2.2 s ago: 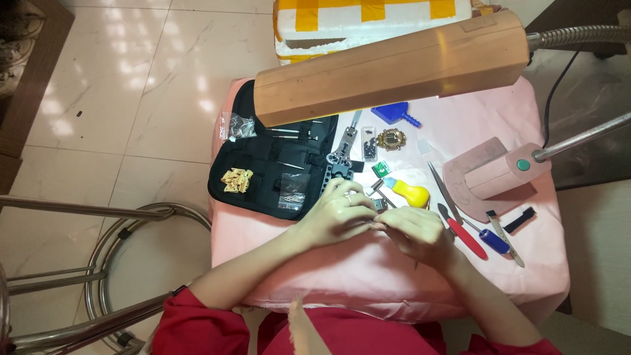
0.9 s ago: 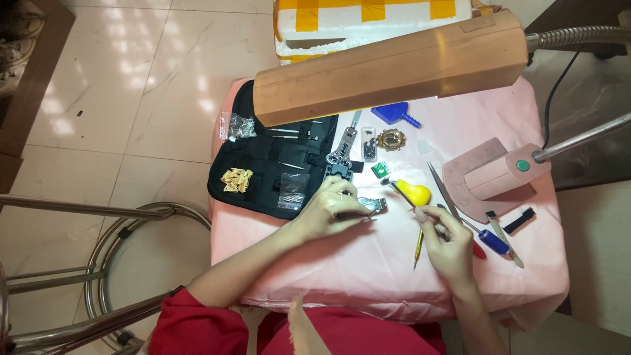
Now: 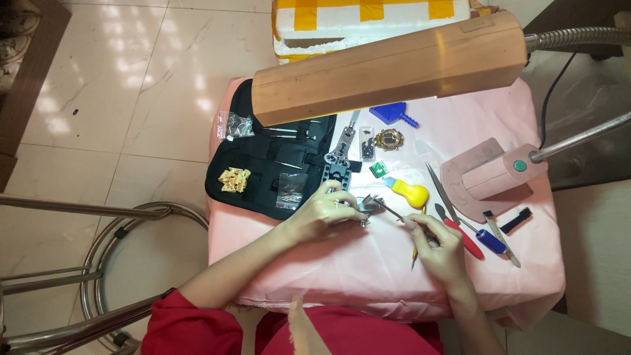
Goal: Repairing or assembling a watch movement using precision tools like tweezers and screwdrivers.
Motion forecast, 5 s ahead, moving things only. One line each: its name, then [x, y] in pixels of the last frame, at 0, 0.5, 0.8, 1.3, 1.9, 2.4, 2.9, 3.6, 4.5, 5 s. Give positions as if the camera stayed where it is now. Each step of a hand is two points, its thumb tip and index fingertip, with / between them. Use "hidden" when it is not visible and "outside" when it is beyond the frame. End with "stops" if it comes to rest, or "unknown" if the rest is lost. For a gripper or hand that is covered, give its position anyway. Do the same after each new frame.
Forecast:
small watchmaker's hammer: [389, 210] [397, 230] [422, 217] [384, 213] [407, 209] [401, 215] [398, 220] [399, 216] [403, 222] [436, 245]
silver metal-band wristwatch: [368, 205] [369, 204] [370, 206] [374, 201] [371, 205] [368, 208] [368, 208] [367, 208] [380, 203] [381, 202]
thin metal pin punch: [360, 222] [359, 218] [360, 217] [372, 218] [386, 219] [386, 219] [386, 219] [386, 219] [395, 226] [392, 222]
left hand: [359, 220]/[359, 219] [362, 221]/[360, 214] [366, 221]/[367, 214] [380, 215]/[375, 214] [362, 229]/[359, 198] [359, 231]/[352, 201] [358, 228]/[353, 199] [358, 227]/[358, 197] [385, 218]/[385, 214] [386, 222]/[381, 215]
right hand: [409, 221]/[405, 223] [417, 246]/[415, 240] [421, 232]/[423, 231] [390, 219]/[391, 215] [409, 214]/[404, 217] [406, 220]/[402, 224] [406, 223]/[401, 225] [407, 221]/[402, 224] [406, 236]/[417, 220] [449, 253]/[448, 249]

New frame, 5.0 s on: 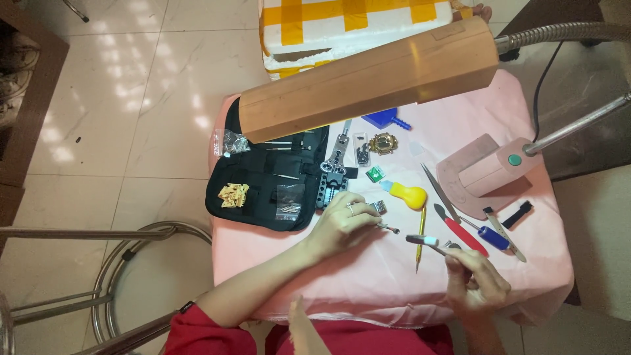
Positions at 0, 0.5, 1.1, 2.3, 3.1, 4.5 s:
small watchmaker's hammer: [434, 248] [442, 251] [434, 249] [426, 248] [436, 252] [441, 260]

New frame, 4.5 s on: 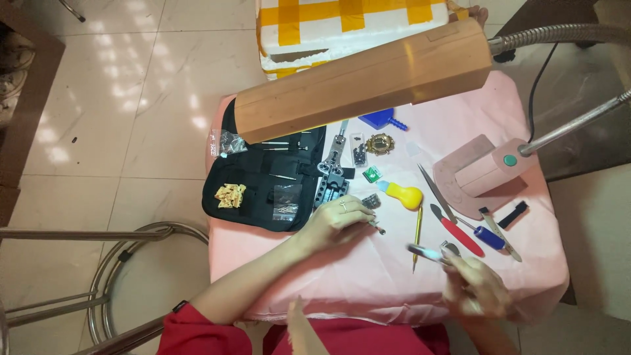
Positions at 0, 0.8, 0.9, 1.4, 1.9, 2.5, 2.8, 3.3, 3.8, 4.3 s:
small watchmaker's hammer: [436, 258] [427, 254] [427, 255] [397, 226] [383, 226] [390, 224] [449, 254] stops
silver metal-band wristwatch: [370, 202] [369, 201] [369, 201] [368, 201] [363, 203] [359, 208] [362, 210] [363, 205] [360, 198] [361, 167]
thin metal pin punch: [377, 228] [377, 227] [377, 227] hidden hidden [378, 213] [378, 216] [388, 197] [398, 178] [410, 159]
left hand: [373, 226]/[371, 220] [373, 225]/[369, 221] [373, 225]/[370, 221] [368, 220]/[369, 217] [366, 221]/[365, 217] [359, 232]/[352, 195] [359, 225]/[352, 199] [363, 218]/[353, 199] [362, 217]/[356, 194] [356, 185]/[355, 154]
right hand: [441, 259]/[444, 250] [434, 263]/[438, 255] [442, 260]/[447, 253] [415, 236]/[419, 234] [378, 229]/[381, 204] [398, 217]/[388, 207] [387, 220]/[381, 211] [401, 202]/[397, 215] [366, 200]/[388, 201] [366, 177]/[398, 181]

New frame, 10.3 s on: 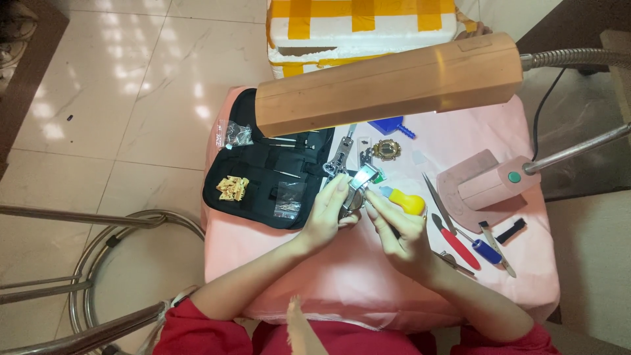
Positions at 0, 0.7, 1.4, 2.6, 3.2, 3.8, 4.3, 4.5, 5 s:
silver metal-band wristwatch: [359, 185] [361, 185] [363, 186] [362, 184] [366, 187] [361, 192] [365, 202] [366, 204] [368, 207]
thin metal pin punch: [364, 190] [366, 191] [368, 193] [364, 193] [367, 199] [365, 206] [370, 213] [369, 215] [369, 218]
left hand: [344, 182]/[358, 197] [345, 182]/[361, 195] [346, 182]/[363, 193] [349, 185]/[363, 193] [360, 187]/[366, 198] [352, 179]/[364, 197] [356, 182]/[368, 211] [356, 185]/[367, 214] [358, 187]/[367, 219]
right hand: [370, 207]/[360, 186] [370, 206]/[363, 186] [371, 207]/[367, 190] [373, 205]/[363, 194] [378, 207]/[364, 200] [380, 212]/[362, 222] [381, 215]/[376, 244] [381, 218]/[383, 248] [380, 222]/[389, 255]

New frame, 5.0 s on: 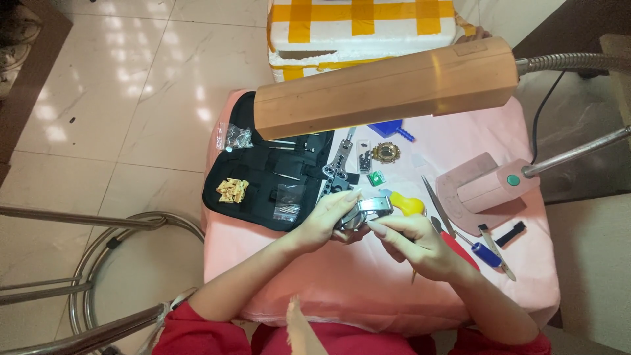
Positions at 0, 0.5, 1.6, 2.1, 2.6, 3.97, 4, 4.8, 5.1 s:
silver metal-band wristwatch: [366, 210] [366, 209] [358, 196] [357, 201] [359, 205] [361, 213] stops
thin metal pin punch: [367, 221] [367, 220] [366, 203] [360, 209] [358, 215] [356, 223] stops
left hand: [356, 190]/[365, 222] [356, 190]/[365, 222] [346, 188]/[356, 186] [346, 182]/[359, 207] [349, 184]/[354, 213] [352, 189]/[341, 221] stops
right hand: [378, 225]/[387, 257] [378, 223]/[390, 257] [374, 212]/[359, 212] [368, 214]/[354, 211] [363, 223]/[354, 217] [363, 234]/[360, 231] stops

